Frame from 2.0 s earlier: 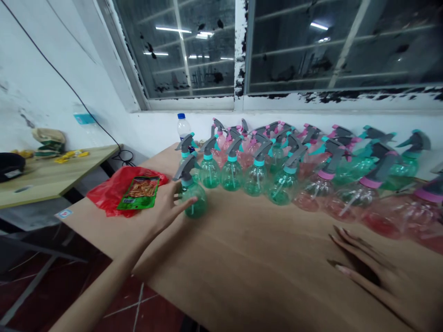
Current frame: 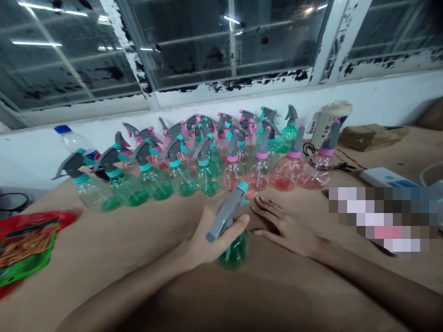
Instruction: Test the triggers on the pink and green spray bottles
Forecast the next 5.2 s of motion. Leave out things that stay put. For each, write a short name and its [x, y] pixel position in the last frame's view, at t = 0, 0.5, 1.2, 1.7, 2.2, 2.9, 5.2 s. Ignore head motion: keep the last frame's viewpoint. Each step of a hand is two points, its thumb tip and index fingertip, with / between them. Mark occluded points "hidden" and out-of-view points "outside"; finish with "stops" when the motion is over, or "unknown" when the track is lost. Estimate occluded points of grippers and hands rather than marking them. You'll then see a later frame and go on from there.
green spray bottle with grey trigger head: [232, 239] [231, 244] [231, 240] [231, 236] [230, 238] [231, 237] [53, 201]
left hand: [247, 215]/[250, 204] [245, 219]/[249, 221] [248, 216]/[253, 215] [247, 212]/[250, 206] [245, 212]/[247, 214] [246, 214]/[253, 204] [46, 186]/[42, 186]
right hand: [259, 234]/[251, 206] [259, 233]/[253, 206] [261, 232]/[254, 207] [262, 232]/[255, 206] [265, 227]/[257, 206] [267, 225]/[258, 206] unknown

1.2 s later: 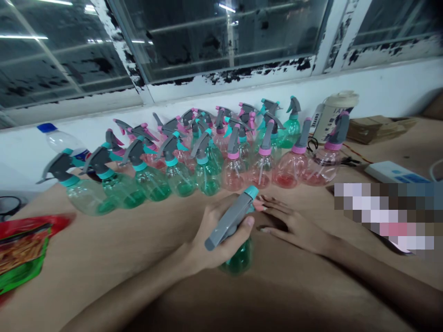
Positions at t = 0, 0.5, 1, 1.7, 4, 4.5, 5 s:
green spray bottle with grey trigger head: [235, 245] [235, 241] [234, 243] [235, 243] [40, 206] [55, 204] [50, 198]
left hand: [253, 219]/[259, 217] [252, 215]/[255, 207] [250, 215]/[253, 217] [252, 218]/[259, 206] [32, 189]/[28, 189] [53, 191]/[33, 190] [71, 207]/[62, 197]
right hand: [265, 232]/[257, 206] [265, 232]/[257, 204] [269, 226]/[260, 204] [271, 224]/[261, 204] unknown

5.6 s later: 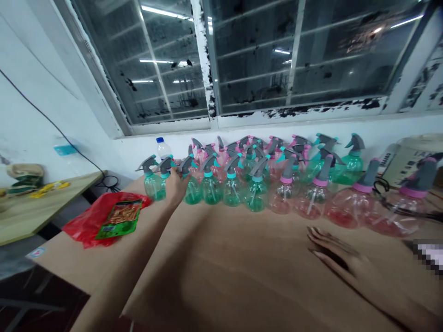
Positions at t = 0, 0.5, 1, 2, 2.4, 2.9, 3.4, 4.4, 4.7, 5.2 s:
green spray bottle with grey trigger head: [190, 184] [179, 198] [235, 229] [265, 228] [266, 228] stops
left hand: [190, 175]/[181, 168] [180, 185]/[167, 174] [236, 214]/[222, 193] [270, 220]/[256, 197] [285, 213]/[280, 186] [281, 211]/[277, 208] [285, 206]/[280, 210] [283, 204]/[280, 206] stops
right hand: [320, 256]/[310, 238] [320, 255]/[310, 237] [319, 254]/[309, 235] [320, 253]/[309, 232] [320, 252]/[309, 231] [320, 253]/[309, 231] [321, 253]/[311, 232] [322, 255]/[311, 233] [323, 255]/[311, 232] [324, 254]/[314, 227]

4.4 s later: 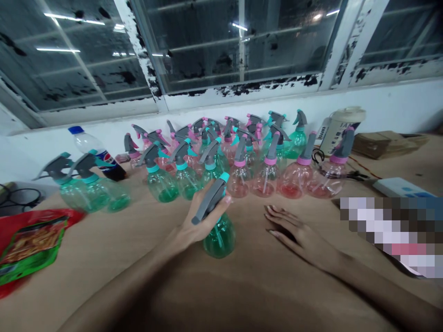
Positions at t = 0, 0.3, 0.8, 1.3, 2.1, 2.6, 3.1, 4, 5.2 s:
green spray bottle with grey trigger head: [218, 229] [219, 229] [218, 228] [218, 228] [217, 228] [217, 229] [218, 229] [219, 234] [113, 193]
left hand: [229, 198]/[229, 199] [232, 198]/[229, 200] [231, 198]/[230, 200] [231, 199]/[229, 197] [230, 199]/[230, 198] [231, 200]/[234, 193] [232, 201]/[233, 197] [235, 219]/[232, 195] [113, 176]/[94, 171]
right hand: [274, 234]/[265, 215] [275, 234]/[265, 215] [275, 233]/[267, 210] [276, 234]/[267, 210] [277, 233]/[269, 210] [277, 234]/[269, 210] [276, 236]/[270, 211] [272, 244]/[265, 214] [272, 246]/[266, 217]

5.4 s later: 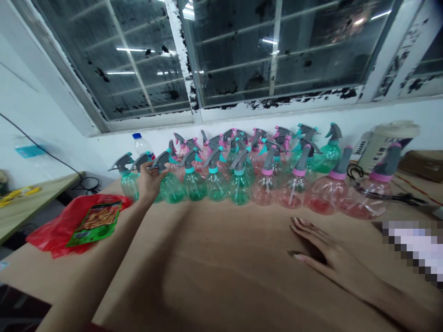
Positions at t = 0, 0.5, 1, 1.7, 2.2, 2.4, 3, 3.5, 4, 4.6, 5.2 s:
green spray bottle with grey trigger head: [194, 180] [194, 180] [194, 180] [191, 189] [230, 235] [260, 235] [266, 235] [267, 235] [263, 233] stops
left hand: [168, 171]/[155, 165] [170, 174]/[140, 161] [202, 185]/[199, 177] [196, 180]/[195, 171] [233, 227]/[239, 206] [266, 241]/[272, 214] [261, 263]/[269, 237] [284, 237]/[277, 181] [273, 218]/[273, 216] [277, 219]/[283, 216] [275, 216]/[264, 214]

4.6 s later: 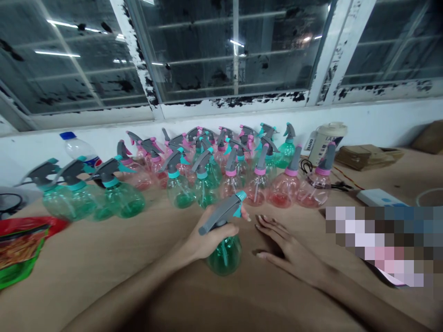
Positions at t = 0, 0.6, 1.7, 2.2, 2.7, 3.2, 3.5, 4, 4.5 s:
green spray bottle with grey trigger head: [224, 245] [224, 246] [220, 237] [222, 242] [222, 242] [223, 243] [223, 243] [221, 244] [222, 240]
left hand: [236, 228]/[243, 223] [234, 224]/[223, 224] [231, 212]/[234, 207] [236, 210]/[237, 211] [240, 220]/[234, 214] [242, 219]/[237, 209] [242, 217]/[239, 207] [236, 214]/[231, 218] [235, 211]/[232, 213]

